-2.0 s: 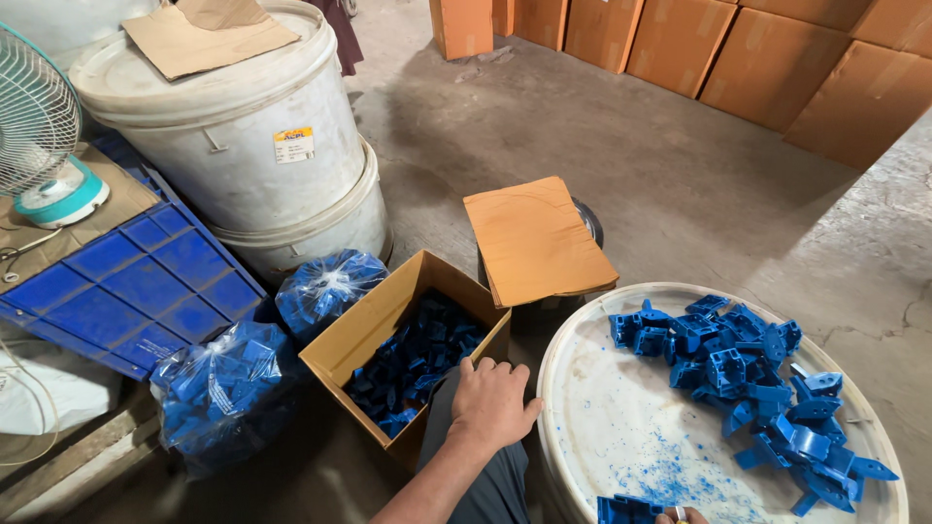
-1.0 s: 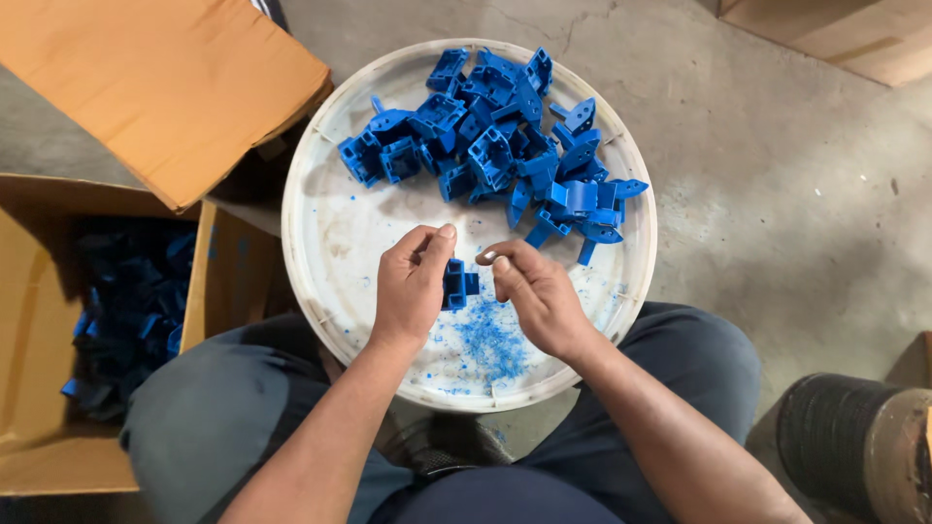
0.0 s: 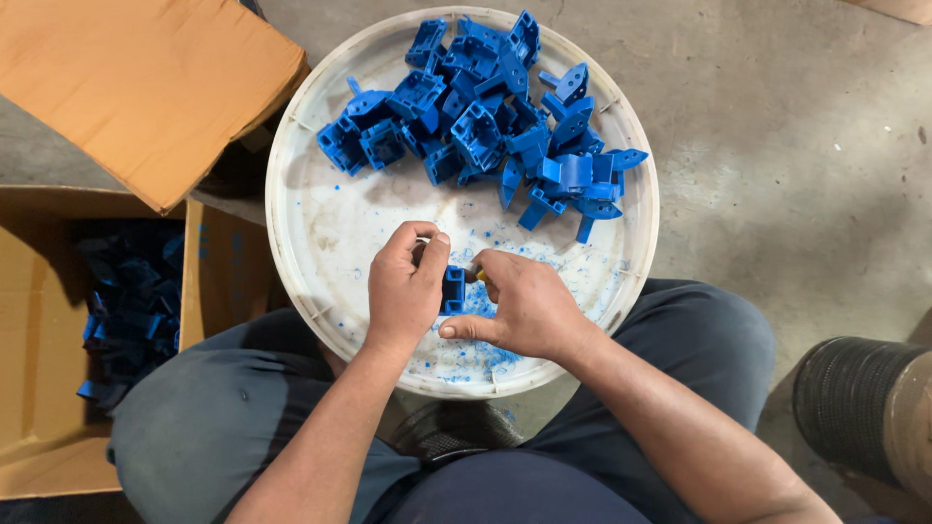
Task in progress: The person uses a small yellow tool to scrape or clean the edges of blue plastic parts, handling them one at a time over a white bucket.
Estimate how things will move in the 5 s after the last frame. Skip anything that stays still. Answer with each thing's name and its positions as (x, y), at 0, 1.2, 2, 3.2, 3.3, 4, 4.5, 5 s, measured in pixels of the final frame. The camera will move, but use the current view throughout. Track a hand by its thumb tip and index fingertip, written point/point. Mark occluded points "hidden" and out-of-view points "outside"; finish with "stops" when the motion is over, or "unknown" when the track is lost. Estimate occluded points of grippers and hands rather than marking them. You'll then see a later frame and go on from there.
blue plastic part: (451, 290) (447, 274) (450, 283) (462, 273) (462, 273) (463, 268) hidden hidden
yellow utility knife: (479, 274) (481, 288) (482, 272) (483, 272) (484, 273) (482, 285) (563, 231) (507, 200)
left hand: (443, 237)/(442, 239) (431, 229)/(438, 236) (425, 237)/(439, 252) (439, 236)/(445, 269) (442, 235)/(445, 269) (441, 235)/(440, 269) (515, 233)/(502, 244) (463, 214)/(461, 220)
right hand: (444, 342)/(482, 284) (451, 302)/(485, 300) (450, 310)/(487, 277) (449, 302)/(485, 271) (449, 301)/(486, 273) (450, 295)/(490, 297) (527, 222)/(543, 219) (478, 203)/(489, 201)

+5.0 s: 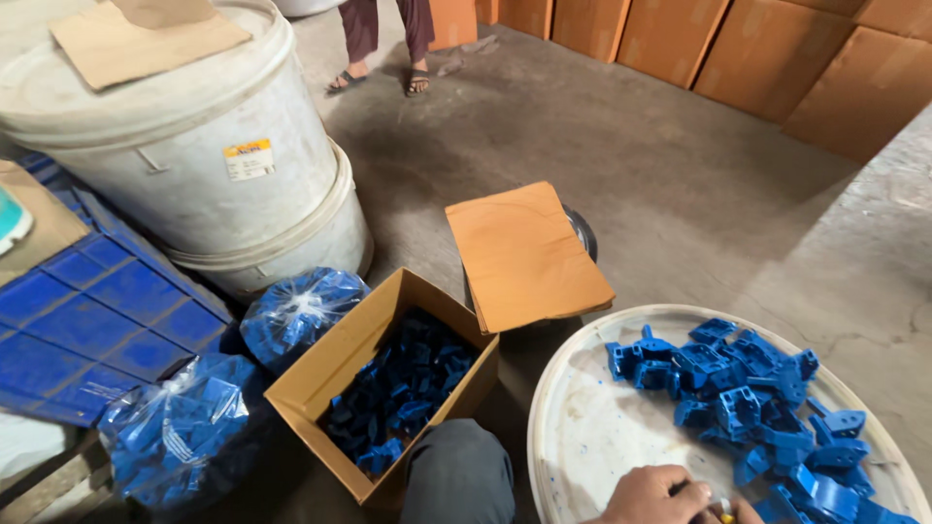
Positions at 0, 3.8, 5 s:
yellow utility knife: (727, 514) hidden outside
left hand: (705, 492)/(693, 498) (561, 427)/(535, 388) (759, 483)/(737, 465)
right hand: (693, 497)/(703, 503) (695, 470)/(711, 479) outside

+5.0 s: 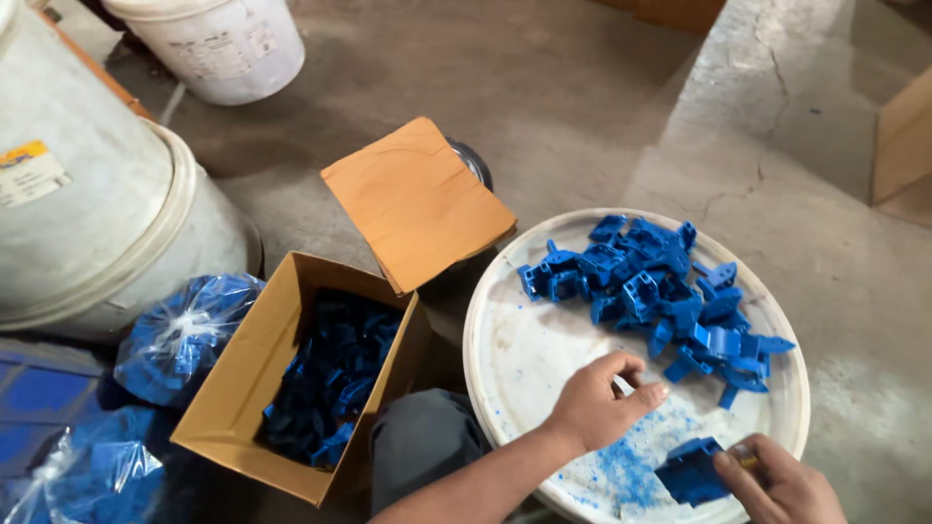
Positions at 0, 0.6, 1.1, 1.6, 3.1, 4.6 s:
blue plastic part: (695, 472) (648, 406) (595, 410) (605, 396) (511, 427) (588, 448)
yellow utility knife: (747, 461) (691, 389) (668, 403) (636, 421) (600, 451) (612, 447)
left hand: (663, 394)/(645, 381) (657, 386)/(657, 390) (589, 393)/(592, 397) (591, 400)/(592, 395) (498, 387)/(507, 398) (592, 406)/(588, 424)
right hand: (714, 455)/(726, 458) (672, 397)/(672, 392) (650, 435)/(641, 418) (597, 435)/(627, 427) (611, 462)/(599, 448) (566, 491)/(611, 451)

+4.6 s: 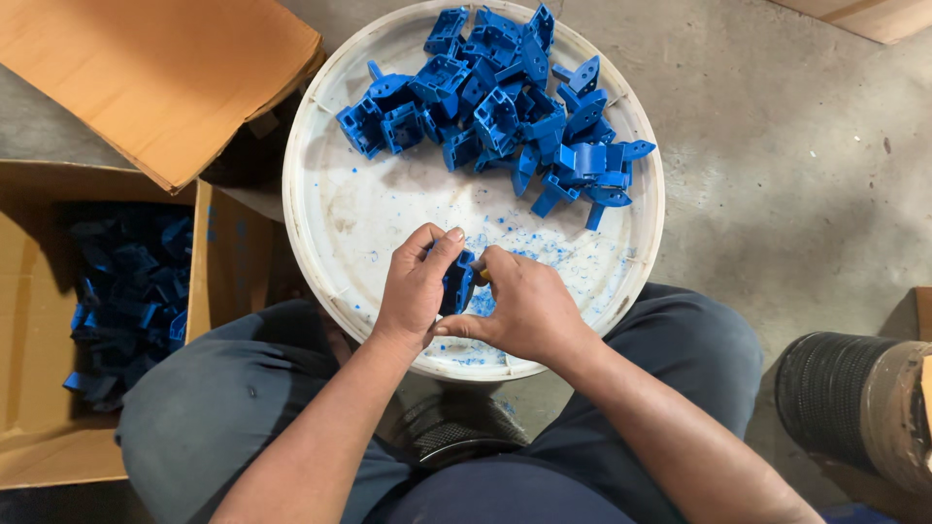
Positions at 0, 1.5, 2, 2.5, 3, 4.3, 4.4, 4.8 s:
blue plastic part: (457, 282) (459, 273) (456, 275) (454, 270) (450, 249) (451, 277) (453, 282) (460, 295)
left hand: (456, 234)/(455, 255) (452, 228)/(450, 256) (450, 226)/(446, 254) (443, 220)/(443, 249) (417, 216)/(425, 223) (439, 227)/(441, 250) (446, 232)/(444, 254) (458, 247)/(454, 267)
right hand: (440, 337)/(484, 275) (444, 319)/(486, 276) (440, 325)/(486, 285) (440, 319)/(489, 297) (456, 290)/(494, 281) (498, 251)/(502, 251) (490, 252)/(498, 251) (483, 267)/(492, 265)

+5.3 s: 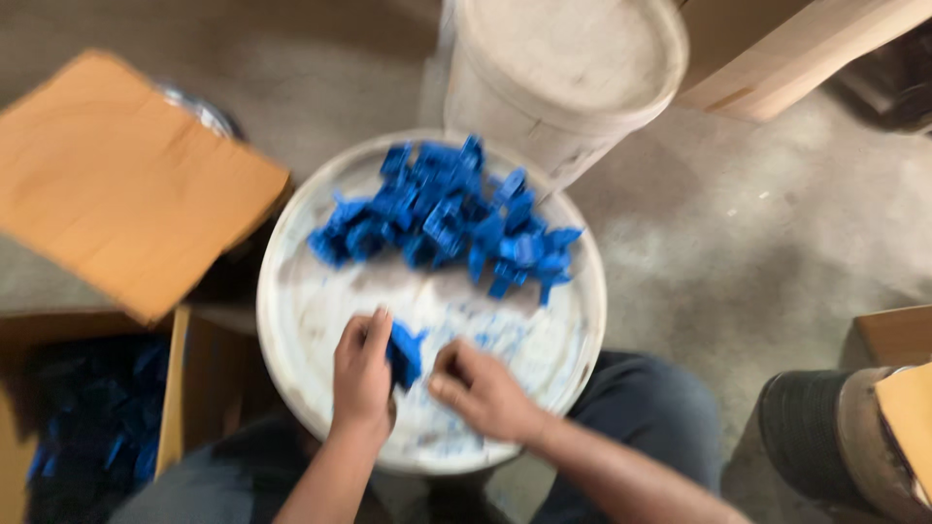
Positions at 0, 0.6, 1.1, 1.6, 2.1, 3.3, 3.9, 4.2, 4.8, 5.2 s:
blue plastic part: (403, 355) (417, 344) (418, 344) (420, 344) (422, 353) (422, 349) (427, 373) (429, 373) (441, 337) (385, 351)
yellow utility knife: hidden (454, 347) (451, 346) (452, 347) (453, 352) (468, 351) (462, 347) (467, 331) (474, 330) (474, 363)
left hand: (382, 309)/(387, 331) (411, 311)/(404, 327) (412, 311)/(404, 329) (420, 310)/(405, 331) (431, 320)/(414, 338) (414, 310)/(412, 324) (434, 331)/(435, 345) (431, 331)/(429, 346) (414, 315)/(439, 331) (363, 318)/(377, 331)
right hand: (427, 382)/(438, 371) (423, 379)/(449, 346) (423, 375)/(448, 348) (427, 379)/(448, 346) (424, 392)/(450, 354) (440, 369)/(450, 338) (440, 378)/(447, 345) (449, 342)/(446, 343) (452, 326)/(450, 322) (463, 350)/(443, 325)

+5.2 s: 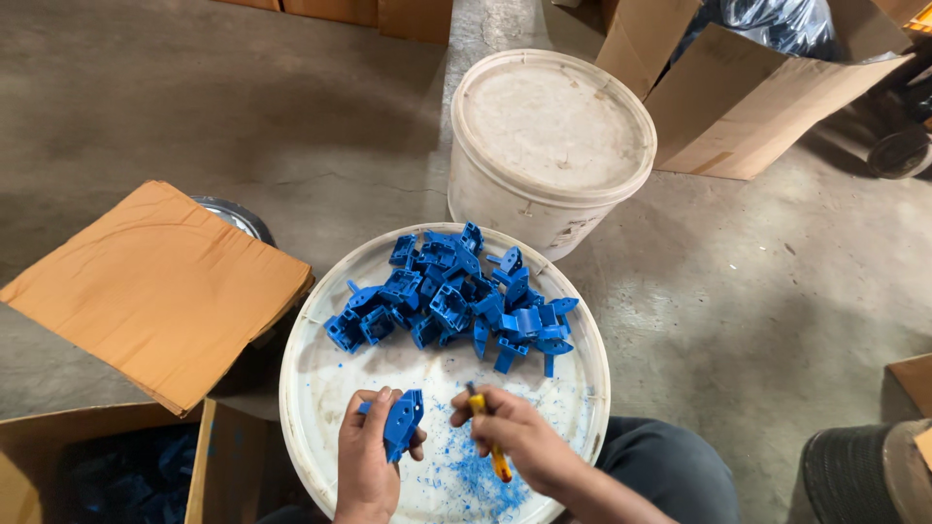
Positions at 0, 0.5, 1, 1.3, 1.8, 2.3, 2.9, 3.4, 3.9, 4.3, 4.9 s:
blue plastic part: (402, 424) (411, 413) (424, 412) (417, 406) (419, 403) (421, 404) (415, 403) (412, 403) (418, 401) (424, 408) (422, 408)
yellow utility knife: (488, 432) (455, 439) (444, 435) (444, 430) (442, 422) (440, 417) (460, 419) (448, 418) (452, 419) (443, 428) (450, 427)
left hand: (381, 391)/(395, 403) (401, 384)/(395, 394) (412, 386)/(405, 395) (402, 385)/(398, 392) (405, 379)/(397, 392) (405, 381)/(396, 392) (399, 383)/(390, 394) (410, 384)/(401, 369) (407, 376)/(404, 391) (415, 385)/(409, 392) (412, 386)/(406, 395)
right hand: (476, 419)/(457, 395) (460, 443)/(443, 445) (450, 448)/(442, 449) (451, 444)/(438, 445) (445, 440)/(443, 416) (446, 436)/(440, 402) (462, 435)/(466, 411) (457, 433)/(450, 419) (461, 436)/(463, 424) (454, 442)/(461, 437) (456, 441)/(450, 421)

